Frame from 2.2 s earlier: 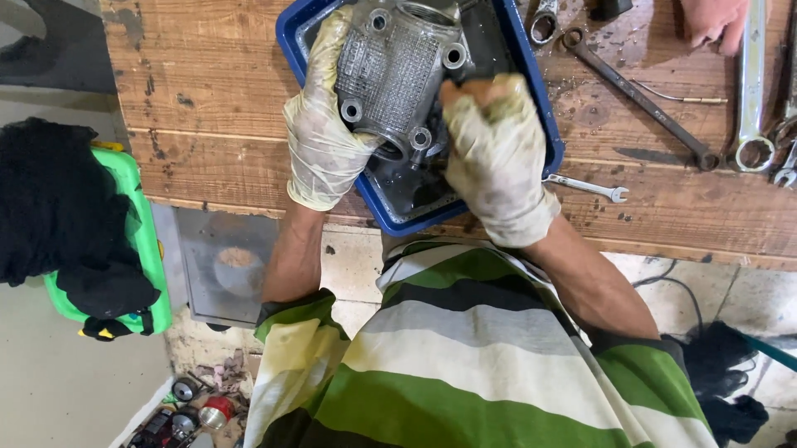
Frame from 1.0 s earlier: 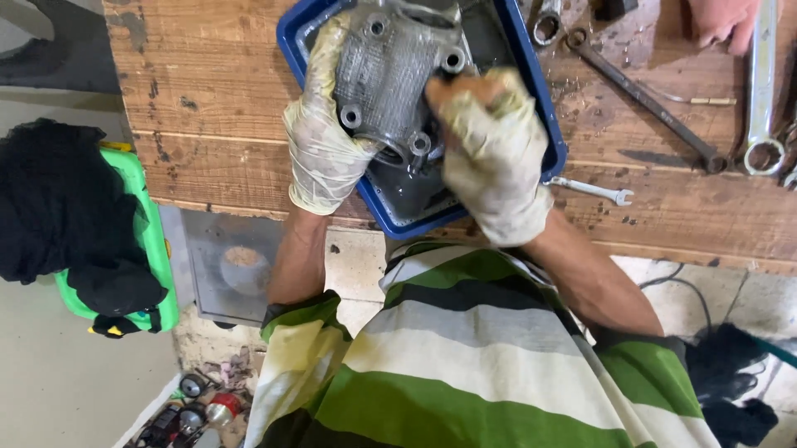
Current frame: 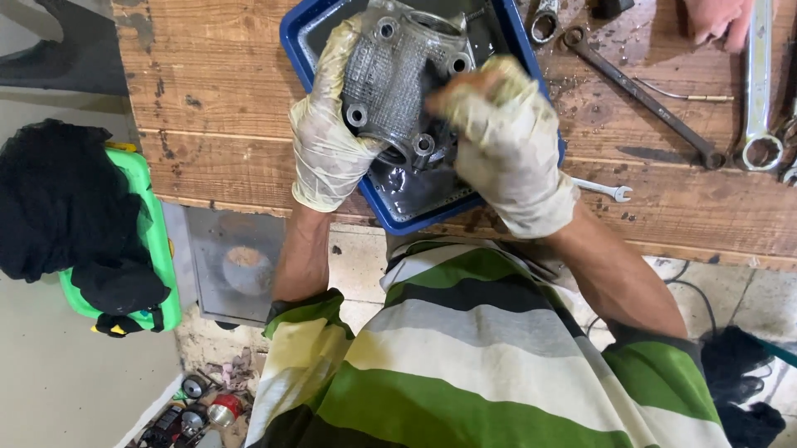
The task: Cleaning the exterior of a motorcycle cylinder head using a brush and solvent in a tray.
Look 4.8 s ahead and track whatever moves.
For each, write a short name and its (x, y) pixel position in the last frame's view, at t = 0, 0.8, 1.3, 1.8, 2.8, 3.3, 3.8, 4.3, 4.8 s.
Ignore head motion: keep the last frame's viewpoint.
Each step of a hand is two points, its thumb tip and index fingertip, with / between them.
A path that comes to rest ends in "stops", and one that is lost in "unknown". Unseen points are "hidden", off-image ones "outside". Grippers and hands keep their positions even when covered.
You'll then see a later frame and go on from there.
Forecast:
small black scrubbing brush: (435, 76) (421, 99) (423, 109) (423, 107) (471, 65) (472, 87) (473, 99) (467, 111) (490, 114)
right hand: (472, 113)/(432, 94) (471, 125)/(424, 118) (454, 111)/(435, 112) (472, 135)/(440, 123) (480, 90)/(481, 96) (493, 117)/(467, 90) (510, 104)/(487, 90) (471, 137)/(463, 123) (505, 92)/(513, 94)

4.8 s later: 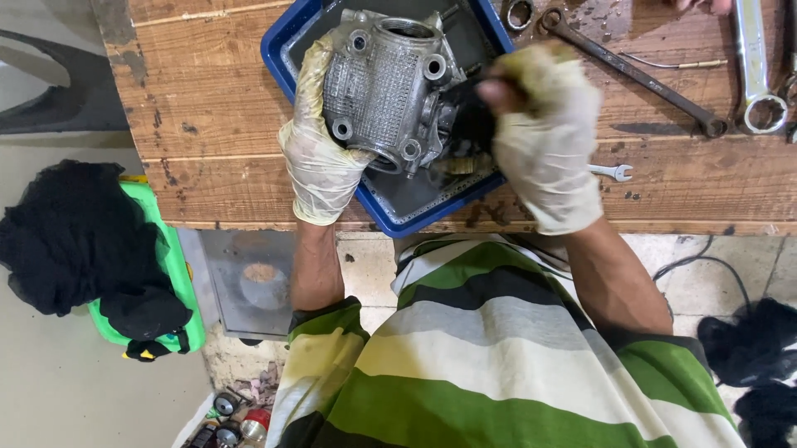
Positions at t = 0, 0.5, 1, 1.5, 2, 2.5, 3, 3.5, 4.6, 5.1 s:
small black scrubbing brush: (468, 109) (449, 90) (448, 105) (445, 102) (441, 127) (446, 130) (449, 117) (450, 112) (474, 36) (475, 66)
left hand: (398, 123)/(317, 51) (398, 118)/(322, 48) (406, 124)/(326, 48) (404, 124)/(321, 50) (398, 123)/(318, 55) (399, 122)/(323, 56) (400, 130)/(318, 55) (406, 134)/(322, 54) (410, 131)/(333, 59) (403, 131)/(335, 58)
right hand: (480, 87)/(488, 88) (437, 90)/(461, 110) (430, 100)/(451, 117) (432, 98)/(453, 118) (436, 127)/(463, 142) (446, 130)/(464, 144) (450, 127)/(464, 141) (449, 107)/(473, 121) (479, 57)/(487, 58) (480, 73)/(493, 80)

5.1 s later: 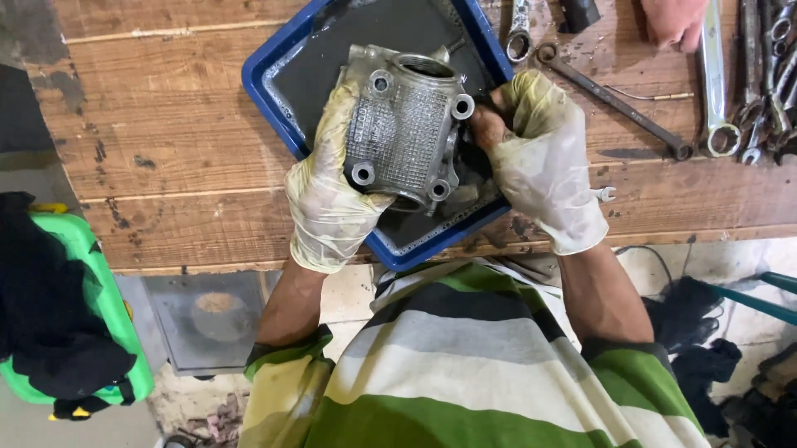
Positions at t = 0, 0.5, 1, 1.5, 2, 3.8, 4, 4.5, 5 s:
small black scrubbing brush: (486, 100) (481, 71) (513, 93) (442, 85) (442, 83) (376, 162) (401, 145) (436, 131) (420, 161)
left hand: (408, 164)/(341, 92) (415, 169)/(340, 90) (409, 163)/(340, 90) (396, 165)/(343, 89) (403, 170)/(347, 92) (387, 159)/(341, 104) (396, 159)/(339, 92) stops
right hand: (489, 106)/(507, 115) (472, 78)/(487, 82) (504, 80)/(537, 106) (425, 72)/(454, 76) (413, 82)/(442, 76) (407, 175)/(387, 177) (423, 132)/(402, 131) (485, 59)/(457, 105) (427, 206)/(433, 156)

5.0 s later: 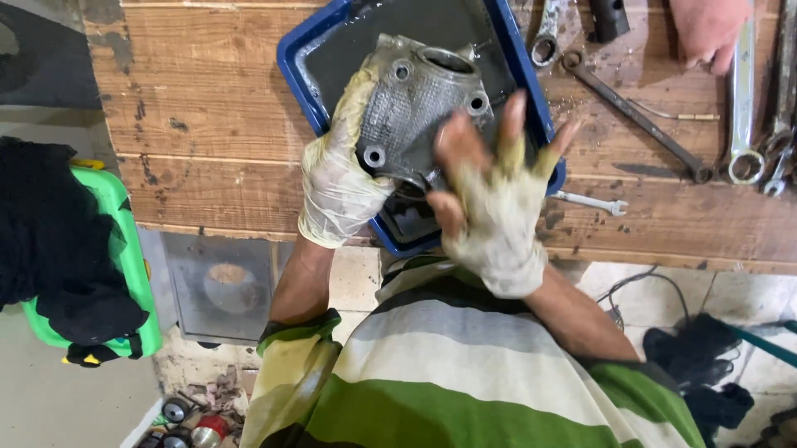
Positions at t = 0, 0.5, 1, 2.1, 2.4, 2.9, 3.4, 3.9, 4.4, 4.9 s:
small black scrubbing brush: (428, 147) (445, 106) (463, 64) (494, 60) (488, 58) (480, 56) hidden hidden hidden hidden
right hand: (430, 193)/(440, 142) (419, 158)/(413, 114) (430, 72)/(442, 78) (478, 60)/(501, 77) (459, 64)/(486, 76) (479, 76)/(476, 75) (515, 138)/(503, 117) (501, 161)/(463, 150) (479, 175)/(465, 173) (477, 142)/(491, 141)

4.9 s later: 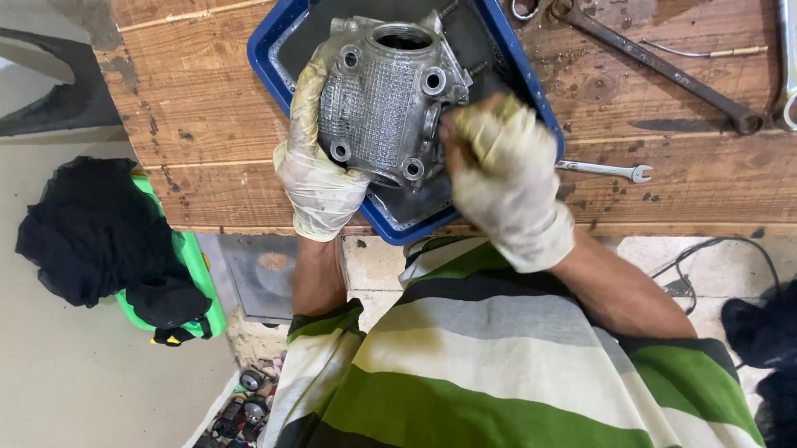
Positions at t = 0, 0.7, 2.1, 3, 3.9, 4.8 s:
right hand: (451, 120)/(467, 117) (473, 141)/(441, 127) (449, 147)/(434, 151) (402, 171)/(387, 180) (392, 162)/(372, 169) (491, 95)/(460, 91)

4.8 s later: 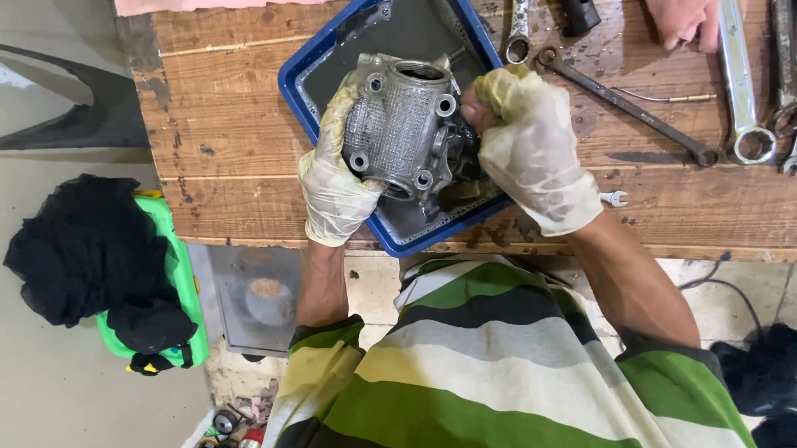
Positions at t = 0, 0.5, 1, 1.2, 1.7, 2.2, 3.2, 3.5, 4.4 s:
right hand: (489, 122)/(464, 116) (475, 116)/(471, 118) (462, 145)/(441, 130) (459, 137)/(445, 125) (482, 97)/(461, 91) (478, 87)/(456, 77) (484, 95)/(462, 91) (484, 106)/(470, 105) (498, 158)/(467, 124)

